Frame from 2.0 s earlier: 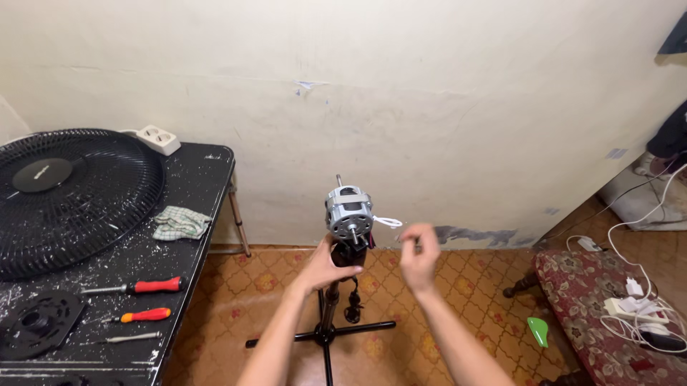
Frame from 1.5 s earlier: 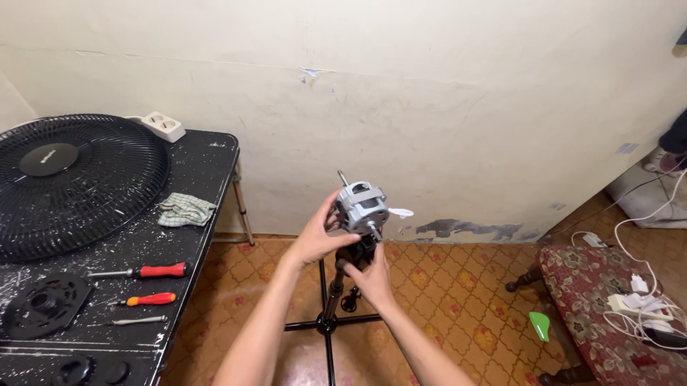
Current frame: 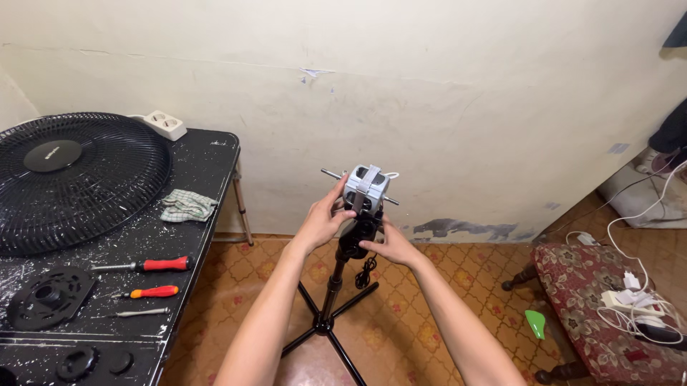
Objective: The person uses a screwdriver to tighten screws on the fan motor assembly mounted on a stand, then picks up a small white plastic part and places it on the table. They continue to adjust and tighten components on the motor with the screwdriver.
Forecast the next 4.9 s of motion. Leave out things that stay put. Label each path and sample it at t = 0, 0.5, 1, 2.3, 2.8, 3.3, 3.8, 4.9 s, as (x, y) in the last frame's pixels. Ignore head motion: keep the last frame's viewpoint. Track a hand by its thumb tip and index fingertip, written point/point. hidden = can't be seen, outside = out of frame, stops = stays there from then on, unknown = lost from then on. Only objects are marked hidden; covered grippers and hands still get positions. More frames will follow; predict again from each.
small silver screw: hidden hidden hidden hidden hidden outside outside (113, 300)
left hand: (354, 214)/(346, 172) (339, 222)/(332, 187) (279, 237)/(273, 235) outside outside outside outside (111, 307)/(128, 305)
right hand: (362, 245)/(373, 210) (376, 246)/(390, 232) (312, 261)/(308, 251) (147, 356)/(141, 353) (143, 362)/(137, 357) outside outside (202, 311)/(202, 303)

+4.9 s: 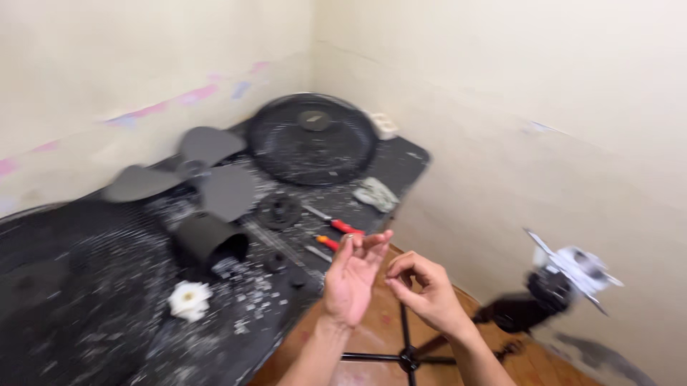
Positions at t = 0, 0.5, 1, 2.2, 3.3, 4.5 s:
small silver screw: (350, 237) (498, 265) (508, 271) (573, 307) (521, 311) (515, 305)
small silver nut: hidden hidden (505, 315) (510, 330) hidden (486, 277)
left hand: (346, 240)/(357, 246) (490, 264)/(499, 273) (501, 268)/(511, 273) (517, 285)/(540, 297) (501, 304)/(511, 310) (480, 274)/(484, 274)
right hand: (390, 282)/(393, 276) (496, 315)/(499, 307) (531, 317)/(531, 306) (584, 307)/(582, 304) (524, 321)/(526, 311) (521, 309)/(523, 308)

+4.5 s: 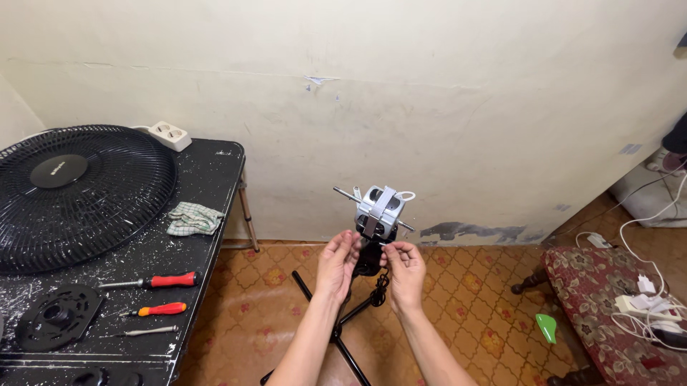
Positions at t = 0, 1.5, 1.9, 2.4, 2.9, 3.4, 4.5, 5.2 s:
small silver screw: (384, 246) (385, 233) (383, 233) (382, 230) (382, 231) hidden hidden hidden
left hand: (347, 237)/(351, 233) (359, 236)/(359, 227) (364, 233)/(363, 227) (367, 230)/(367, 226) (373, 235)/(369, 226) (375, 236)/(372, 227) (372, 226)/(375, 225) (371, 226)/(374, 225)
right hand: (390, 246)/(391, 244) (389, 235)/(390, 229) (389, 238)/(388, 232) (385, 238)/(386, 231) (387, 237)/(386, 230) (392, 230)/(389, 228) stops

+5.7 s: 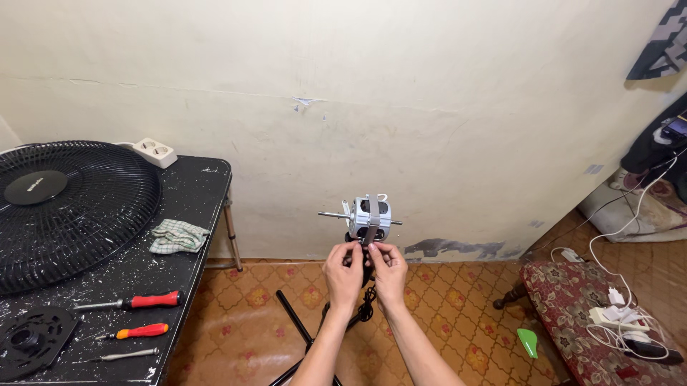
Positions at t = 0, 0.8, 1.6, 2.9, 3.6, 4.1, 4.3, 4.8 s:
left hand: (358, 247)/(356, 244) (365, 250)/(354, 242) (356, 253)/(354, 244) (346, 235)/(355, 240) (343, 234)/(359, 239) (351, 244)/(358, 240) (352, 250)/(352, 243) (360, 250)/(349, 241)
right hand: (373, 248)/(372, 244) (374, 264)/(373, 248) (368, 258)/(372, 247) (366, 243)/(376, 237) (365, 241)/(375, 235) (364, 241)/(373, 237) (364, 248)/(368, 242) (371, 254)/(365, 249)

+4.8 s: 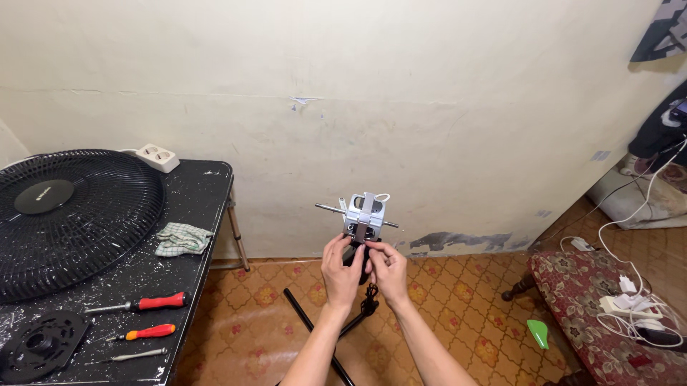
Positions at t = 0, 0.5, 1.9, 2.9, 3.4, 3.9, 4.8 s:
small red and orange screwdriver: (146, 332) (146, 332) (146, 332) (146, 332) (146, 332) (149, 336) (275, 285)
small silver nut: hidden hidden hidden (321, 250) (175, 295) (63, 362) (78, 294)
left hand: (360, 248)/(349, 239) (356, 242)/(361, 240) (359, 238)/(363, 239) (317, 254)/(318, 250) (173, 303)/(177, 294) (55, 371)/(57, 356) (62, 304)/(69, 291)
right hand: (372, 251)/(365, 246) (367, 243)/(377, 233) (375, 243)/(374, 237) (379, 260)/(377, 260) (275, 289)/(268, 289) (164, 340)/(153, 330) (283, 295)/(278, 282)

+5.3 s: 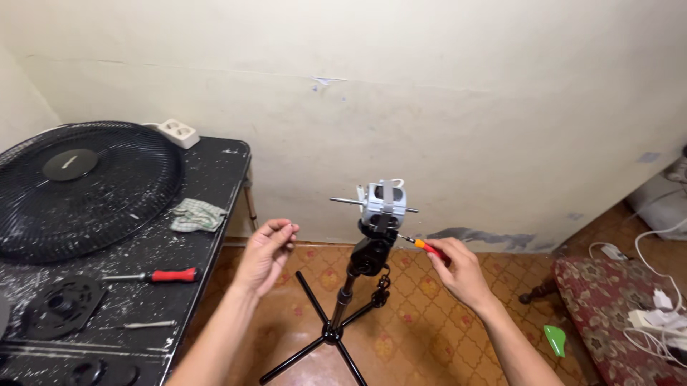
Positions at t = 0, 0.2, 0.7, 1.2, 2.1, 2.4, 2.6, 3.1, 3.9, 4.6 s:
small red and orange screwdriver: (426, 247) (425, 239) (417, 231) (413, 233) (406, 242) (406, 242) (405, 242) (404, 242) (395, 238) (394, 239)
left hand: (286, 231)/(287, 225) (318, 232)/(323, 229) (353, 231)/(358, 231) (357, 233)/(360, 231) (362, 234)/(365, 231) (363, 233)/(365, 230) (362, 234)/(364, 230) (362, 233)/(364, 230) (352, 222)/(354, 216) (363, 226)/(361, 219)
right hand: (430, 254)/(428, 241) (431, 246)/(427, 233) (422, 237)/(419, 226) (419, 240)/(416, 228) (412, 249)/(398, 229) (404, 251)/(389, 226) (406, 252)/(389, 226) (398, 245)/(397, 231) (388, 243)/(392, 229) (387, 243)/(392, 229)

